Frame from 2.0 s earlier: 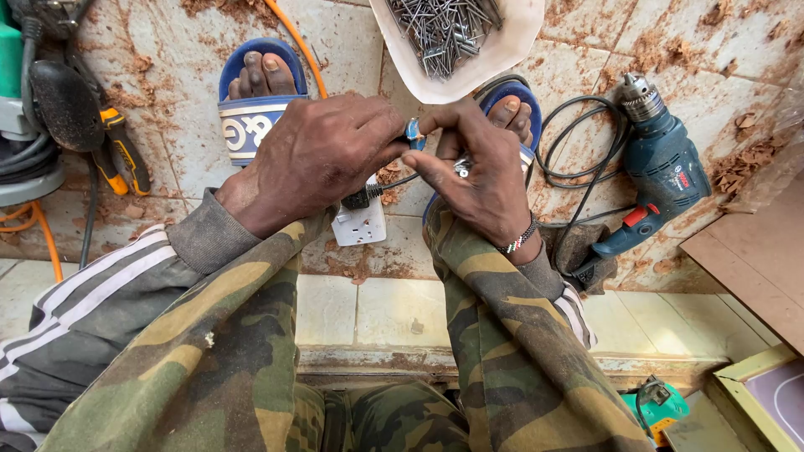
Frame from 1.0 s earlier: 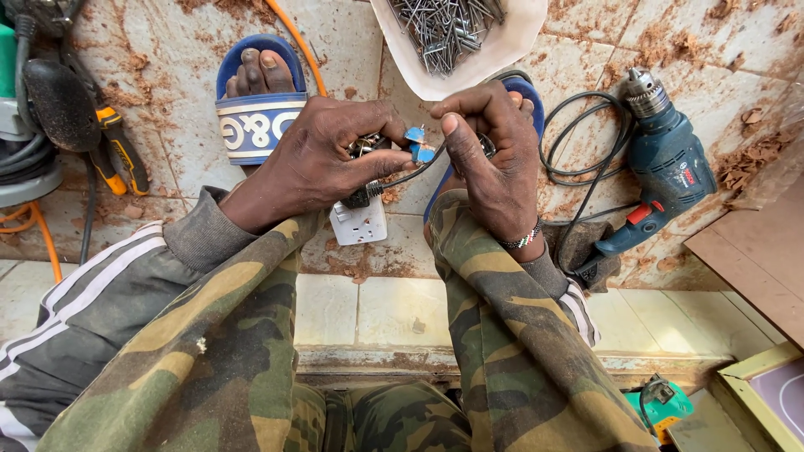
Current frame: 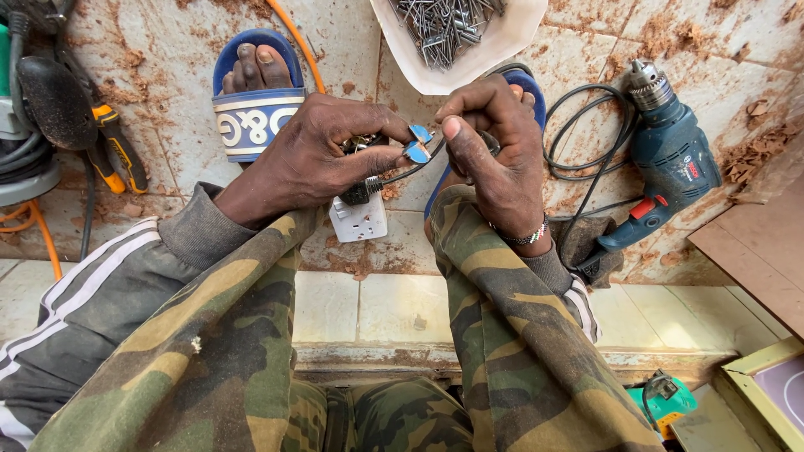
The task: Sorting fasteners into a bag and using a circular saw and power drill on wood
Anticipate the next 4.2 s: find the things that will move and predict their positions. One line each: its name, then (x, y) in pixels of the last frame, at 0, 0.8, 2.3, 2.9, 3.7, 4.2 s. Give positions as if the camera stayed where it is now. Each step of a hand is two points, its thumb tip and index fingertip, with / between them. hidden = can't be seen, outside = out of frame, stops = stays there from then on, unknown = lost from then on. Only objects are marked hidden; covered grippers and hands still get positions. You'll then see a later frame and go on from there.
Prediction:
small blue plastic piece: (418, 144) (415, 140) (413, 131) (408, 121) (421, 130) hidden
handful of assorted loose screws and bolts: (364, 143) (358, 142) (364, 137) (357, 130) (364, 137) (294, 92)
left hand: (396, 159)/(407, 146) (402, 157)/(414, 149) (406, 147)/(400, 137) (403, 136)/(386, 132) (408, 140)/(396, 146) (284, 39)/(331, 32)
right hand: (448, 125)/(448, 116) (431, 137)/(430, 120) (420, 130)/(438, 140) (423, 134)/(431, 126) (424, 119)/(434, 132) (539, 74)/(499, 70)

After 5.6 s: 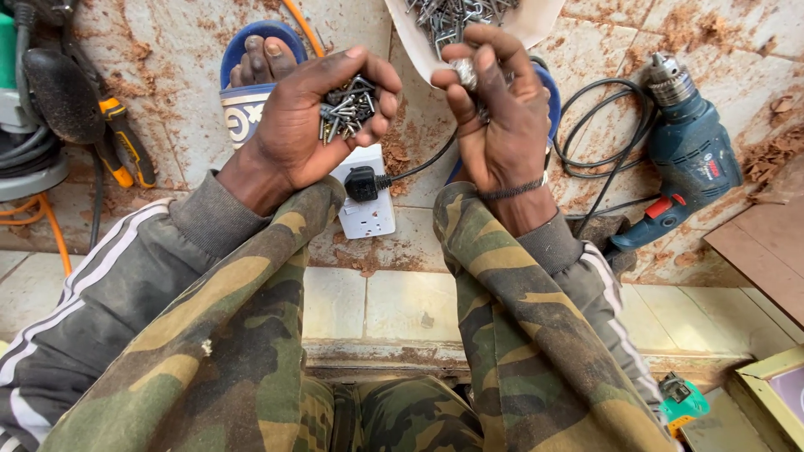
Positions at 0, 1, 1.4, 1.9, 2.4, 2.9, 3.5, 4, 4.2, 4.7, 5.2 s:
handful of assorted loose screws and bolts: (347, 108) (349, 92) (343, 92) (355, 94) (355, 97) (349, 92) stops
small clear packet of screws: (462, 73) (406, 89) (412, 90) (402, 90) (404, 92) (395, 83) stops
small clear packet of screws: hidden hidden (464, 81) (449, 101) (454, 102) (507, 55) (472, 63) (481, 65) (480, 57) (476, 54) (445, 71)
left hand: (354, 50)/(389, 82) (397, 86)/(385, 104) (398, 84)/(392, 111) (406, 108)/(392, 100) (409, 107)/(394, 112) (399, 100)/(387, 104) (395, 96)/(384, 103) (397, 97)/(382, 101) (395, 98)/(381, 104) (394, 95)/(381, 102) (397, 101)/(386, 104)
right hand: (488, 61)/(480, 29) (415, 80)/(413, 77) (423, 72)/(430, 37) (447, 57)/(424, 37) (459, 49)/(438, 53) (509, 64)/(472, 64) (498, 57)/(463, 32) (486, 64)/(481, 50) (479, 65)/(477, 43) (464, 71)/(480, 43) (443, 83)/(455, 56)

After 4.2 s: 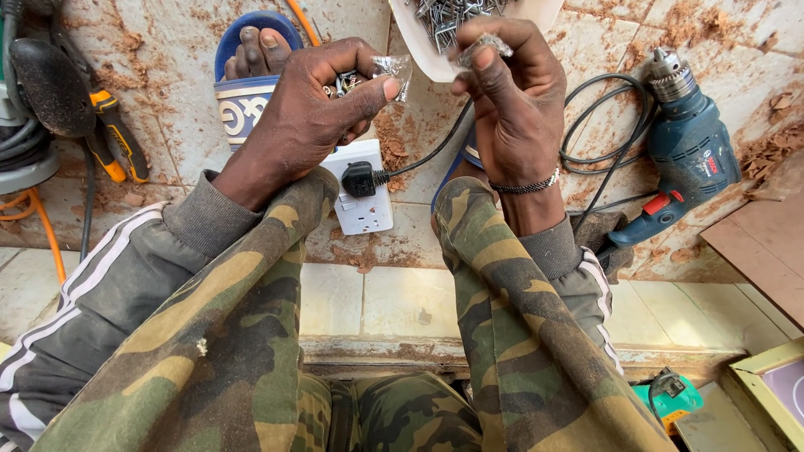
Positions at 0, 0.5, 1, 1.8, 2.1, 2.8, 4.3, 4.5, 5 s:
handful of assorted loose screws and bolts: (344, 84) (342, 82) (344, 86) (355, 97) (344, 84) (345, 79) (342, 78) (337, 77) (344, 82)
small clear packet of screws: (392, 74) (390, 72) (392, 77) (413, 94) (403, 73) (400, 82) (406, 73) (403, 77) (406, 85)
small clear packet of screws: (482, 50) (478, 46) (446, 64) (418, 64) (407, 53) (402, 65) (415, 72) stops
left hand: (394, 92)/(380, 98) (393, 89)/(379, 96) (397, 95)/(385, 98) (407, 110)/(395, 112) (400, 92)/(377, 93) (401, 81)/(373, 78) (397, 72)/(386, 67) (386, 62)/(372, 78) (396, 75)/(376, 80)
right hand: (481, 58)/(479, 35) (466, 64)/(482, 35) (443, 76)/(456, 48) (417, 82)/(431, 61) (416, 83)/(413, 47) (387, 119)/(390, 50) (407, 94)/(425, 79) (422, 79)/(421, 77) (422, 85)/(430, 76)

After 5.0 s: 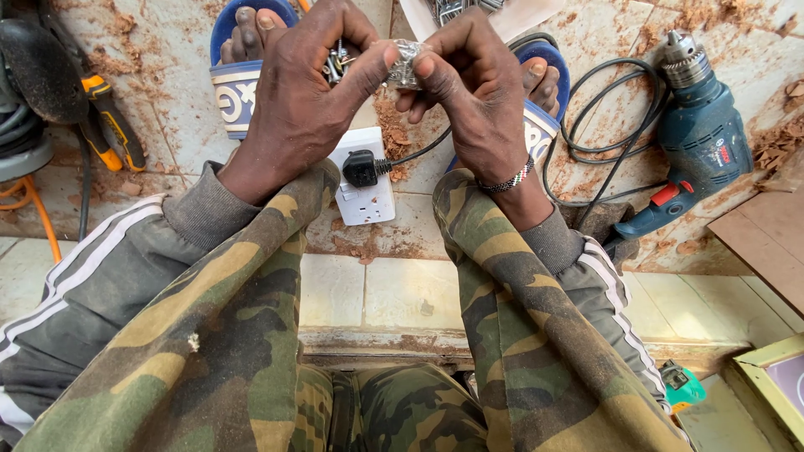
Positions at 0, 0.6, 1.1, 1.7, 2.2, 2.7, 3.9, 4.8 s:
handful of assorted loose screws and bolts: (337, 63) (334, 64) (330, 64) (344, 68) (329, 63) (341, 68) (347, 77) (340, 68)
small clear packet of screws: (403, 67) (425, 50) (415, 62) (406, 63) (404, 61) (395, 64) (401, 61) (406, 68)
small clear packet of screws: (408, 55) (428, 30) (416, 36) (399, 41) (412, 52) (401, 51) (412, 55) (418, 55)
left hand: (393, 55)/(371, 61) (392, 54)/(387, 50) (392, 57)/(372, 15) (400, 64)/(385, 46) (390, 57)/(375, 52) (401, 69)/(398, 68) (392, 82)/(388, 62) (383, 74)/(397, 55)
right hand: (421, 66)/(429, 57) (454, 42)/(461, 35) (435, 57)/(444, 44) (418, 62)/(431, 52) (406, 72)/(423, 62) (412, 71)/(415, 72) (407, 86)/(420, 56) (414, 74)/(421, 49)

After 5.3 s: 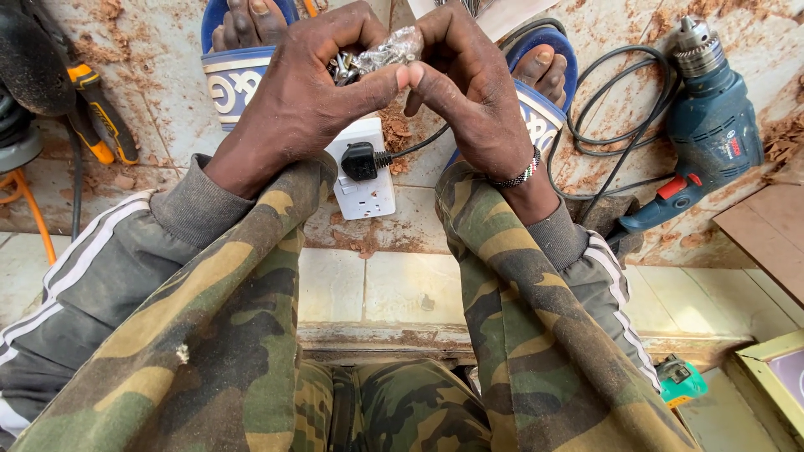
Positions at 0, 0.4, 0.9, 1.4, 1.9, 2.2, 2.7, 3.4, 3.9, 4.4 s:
handful of assorted loose screws and bolts: (343, 68) (345, 65) (338, 72) (328, 81) (309, 64) (305, 59) (305, 49) hidden outside outside
small clear packet of screws: (387, 54) (402, 73) (392, 77) (445, 68) (499, 55) (490, 51) (453, 53) outside hidden hidden
small clear packet of screws: (401, 44) (406, 58) (400, 63) (455, 34) (504, 12) (502, 2) (455, 6) outside hidden hidden
left hand: (411, 76)/(375, 78) (398, 60)/(373, 92) (388, 37)/(366, 86) outside/(397, 72) outside/(366, 34) outside/(361, 7) outside unknown
right hand: (404, 71)/(408, 52) (424, 60)/(407, 48) (438, 51)/(409, 48) (520, 5)/(440, 29) (537, 11)/outside (575, 8)/outside (486, 1)/outside outside outside outside

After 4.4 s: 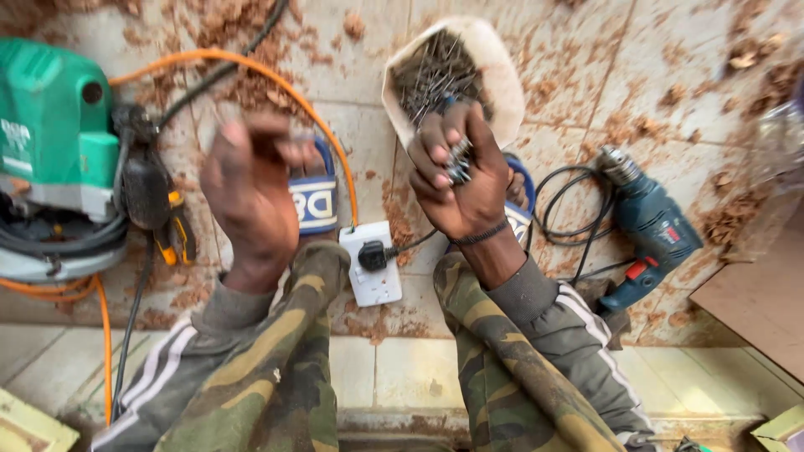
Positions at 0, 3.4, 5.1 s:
handful of assorted loose screws and bolts: (457, 161) outside hidden
right hand: (475, 111)/(461, 140) (773, 451)/outside outside

